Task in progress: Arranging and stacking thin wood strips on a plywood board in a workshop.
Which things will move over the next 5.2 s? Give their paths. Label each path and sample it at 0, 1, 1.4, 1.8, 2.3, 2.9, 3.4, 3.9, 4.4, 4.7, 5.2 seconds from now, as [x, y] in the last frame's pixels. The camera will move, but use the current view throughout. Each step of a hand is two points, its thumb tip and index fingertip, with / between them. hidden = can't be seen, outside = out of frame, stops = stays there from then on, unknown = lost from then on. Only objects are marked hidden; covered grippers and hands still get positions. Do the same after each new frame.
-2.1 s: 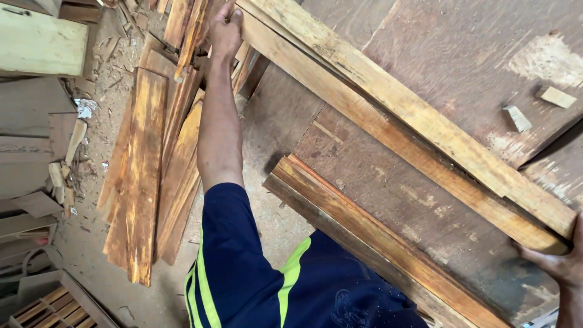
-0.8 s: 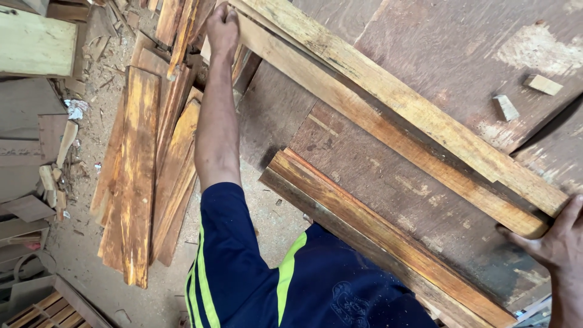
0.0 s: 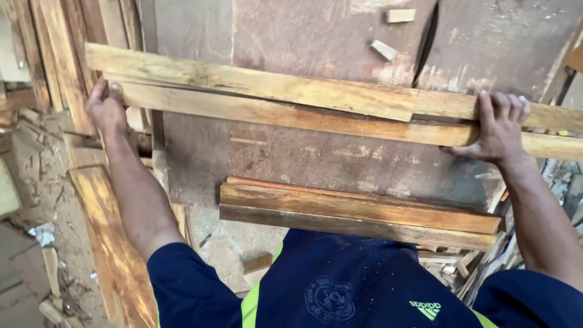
pale yellow wood strip: [251, 84] [249, 82] [250, 87] [245, 42] [239, 36] [239, 30] [229, 32] [219, 92] [273, 111] [346, 181] [368, 195]
pair of long golden wood strips: [392, 123] [402, 121] [394, 115] [404, 85] [395, 82] [398, 74] [398, 69] [531, 109] [494, 117] [534, 113] [474, 156]
pair of short tan wood strips: hidden hidden hidden hidden hidden hidden hidden [227, 114] [270, 134] [334, 194] [340, 195]
left hand: [115, 83]/[106, 73] [105, 83]/[97, 73] [144, 67]/[130, 48] [346, 98]/[338, 42] [342, 92]/[326, 46] [340, 89]/[324, 35] [340, 87]/[319, 32] [303, 125]/[293, 64] [293, 159]/[327, 103] [363, 221]/[403, 186] [386, 192]/[385, 148]
right hand: [448, 155]/[480, 93] [448, 147]/[486, 90] [437, 137]/[466, 89] [426, 119]/[458, 69] [422, 112]/[453, 67] [423, 106]/[455, 55] [425, 102]/[457, 45] [466, 106]/[491, 77] [470, 131]/[505, 97] [497, 125]/[531, 92] [424, 172]/[457, 131]

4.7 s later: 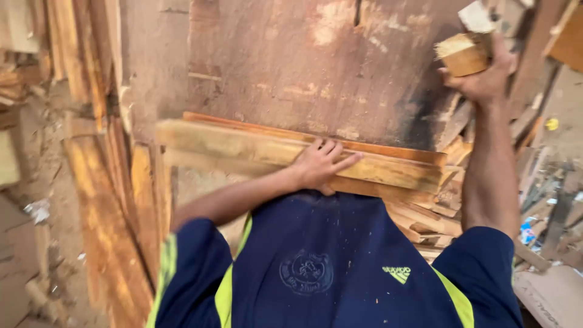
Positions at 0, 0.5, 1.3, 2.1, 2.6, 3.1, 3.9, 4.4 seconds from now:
pale yellow wood strip: [296, 155] [296, 157] [296, 157] [274, 147] [275, 116] [237, 91] [275, 100] [270, 96]
pair of long golden wood strips: [474, 50] [416, 105] [362, 111] [329, 91] [322, 85] [321, 102] [359, 113] [352, 112]
left hand: [325, 196]/[357, 151] [327, 156]/[324, 112] [172, 102]/[176, 109] [180, 109]/[156, 88] [176, 115]/[150, 92] [155, 104]/[141, 91] [161, 108]/[140, 102] [344, 141]/[335, 82]
right hand: [438, 70]/[469, 29] [372, 132]/[394, 82] [333, 133]/[338, 97] [354, 180]/[351, 129] [360, 136]/[365, 105] [319, 106]/[321, 75] [316, 115]/[321, 83] [413, 141]/[429, 85]

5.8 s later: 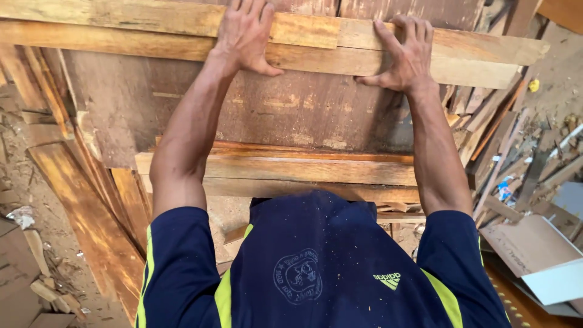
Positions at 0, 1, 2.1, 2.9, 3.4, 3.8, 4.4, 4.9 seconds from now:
pale yellow wood strip: [169, 18] [149, 5] [166, 94] [215, 75] [260, 138] [279, 154] [296, 154] [295, 119]
pair of long golden wood strips: [273, 50] [264, 36] [185, 127] [231, 108] [242, 171] [252, 181] [264, 186] [274, 152]
pair of short wood offcuts: hidden [460, 32] [506, 143] hidden hidden hidden hidden hidden
left hand: [285, 72]/[262, 10] [285, 61]/outside [267, 108]/[245, 61] [217, 121]/[221, 63] [292, 167]/[300, 117] [285, 179]/[271, 150] [228, 179]/[248, 161] [299, 147]/[327, 134]
right hand: [361, 87]/[380, 26] [363, 71]/[379, 2] [461, 137]/[521, 102] [428, 124]/[463, 102] [402, 163]/[400, 127] [396, 176]/[396, 142] [271, 170]/[266, 125] [311, 138]/[313, 117]

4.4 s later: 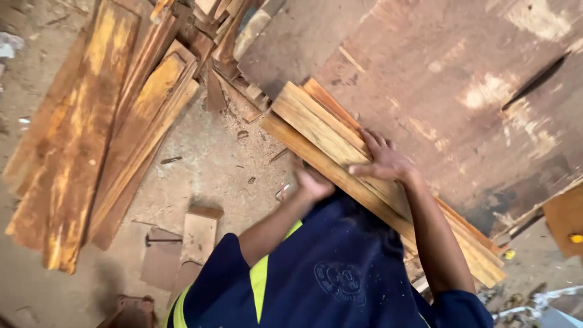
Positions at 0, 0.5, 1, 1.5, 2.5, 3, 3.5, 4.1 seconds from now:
pale yellow wood strip: [378, 173] [392, 144] [417, 215] stops
pair of long golden wood strips: [364, 190] [379, 169] [408, 232] stops
pair of long tan and brown wood strips: hidden hidden hidden hidden [246, 7] [261, 15] [236, 29] [229, 39]
left hand: [293, 152]/[318, 148] [368, 164]/[399, 170] [308, 150]/[312, 152] [222, 125]/[216, 121] [248, 16]/outside [274, 8]/outside [230, 52]/[224, 37] [197, 75]/[188, 54]
right hand: [352, 174]/[365, 131] [392, 166]/[397, 147] [345, 139]/[367, 117] [222, 90]/[241, 61] unknown

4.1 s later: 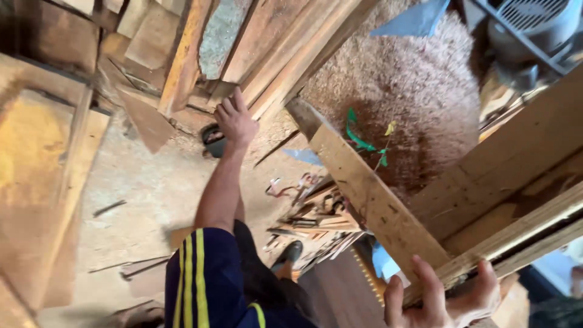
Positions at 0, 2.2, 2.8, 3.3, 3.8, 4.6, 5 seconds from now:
pair of long tan and brown wood strips: [305, 46] [395, 247] outside outside outside outside outside
right hand: [389, 281]/[409, 269] [371, 289]/[352, 274] outside outside outside outside outside

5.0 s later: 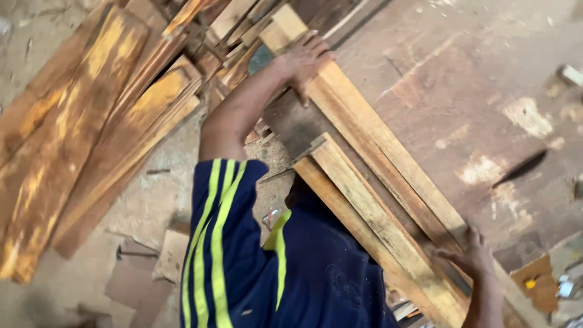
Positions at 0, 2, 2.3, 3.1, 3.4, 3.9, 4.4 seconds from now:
pale yellow wood strip: [387, 228] [387, 228] [387, 228] [387, 228] [387, 228] [387, 228] [335, 209]
pair of long tan and brown wood strips: [414, 187] [522, 239] [512, 233] [512, 282] [466, 296] [388, 211] [377, 200]
left hand: [303, 109]/[333, 55] [442, 195]/[487, 151] [442, 195]/[484, 151] [430, 205]/[476, 162] [383, 202]/[417, 172] [271, 92]/[298, 61] [233, 66]/[263, 21]

